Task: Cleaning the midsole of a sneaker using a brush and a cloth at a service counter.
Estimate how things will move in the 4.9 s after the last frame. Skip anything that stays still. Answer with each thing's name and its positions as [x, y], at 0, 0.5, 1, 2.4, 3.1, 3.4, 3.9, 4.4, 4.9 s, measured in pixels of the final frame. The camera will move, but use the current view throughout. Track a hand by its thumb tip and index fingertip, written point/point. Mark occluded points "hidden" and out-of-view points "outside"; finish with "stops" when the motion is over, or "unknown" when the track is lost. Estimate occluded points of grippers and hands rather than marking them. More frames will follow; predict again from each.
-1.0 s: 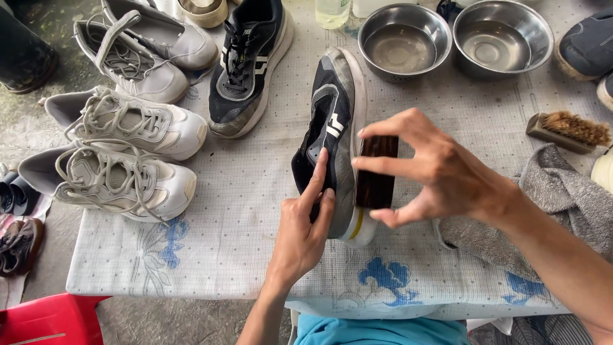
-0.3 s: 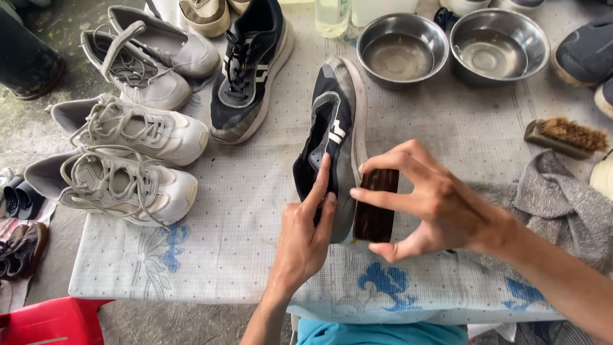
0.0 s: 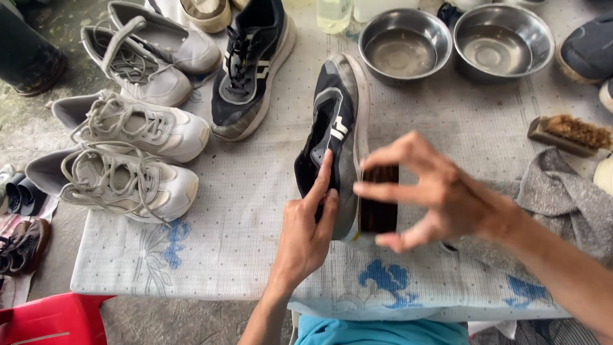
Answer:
dark wooden scrub brush: [378, 198] [382, 191] [385, 151] [363, 159] [373, 142] [374, 141] [370, 154] [370, 151] [350, 138]
left hand: [332, 195]/[326, 152] [329, 193]/[327, 152] [348, 203]/[326, 151] [331, 199]/[315, 154] stops
right hand: [372, 231]/[359, 183] [380, 230]/[360, 180] [377, 196]/[366, 148] [366, 201]/[351, 153] [361, 188]/[362, 136] [365, 186]/[360, 136] [364, 195]/[354, 145] [373, 195]/[353, 141] [348, 183]/[346, 130]

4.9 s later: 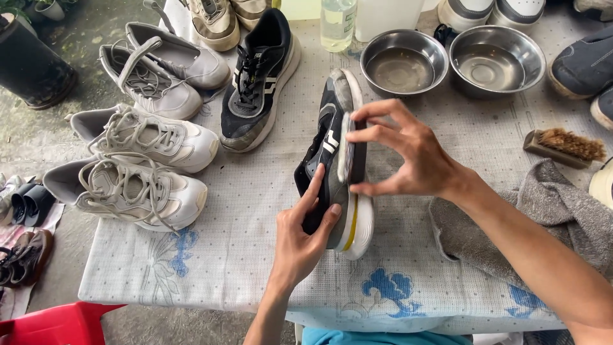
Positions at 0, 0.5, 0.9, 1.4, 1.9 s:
right hand: [350, 192]/[349, 142] [355, 198]/[348, 151] [360, 206]/[348, 154] [357, 197]/[346, 148] [353, 200]/[347, 149]

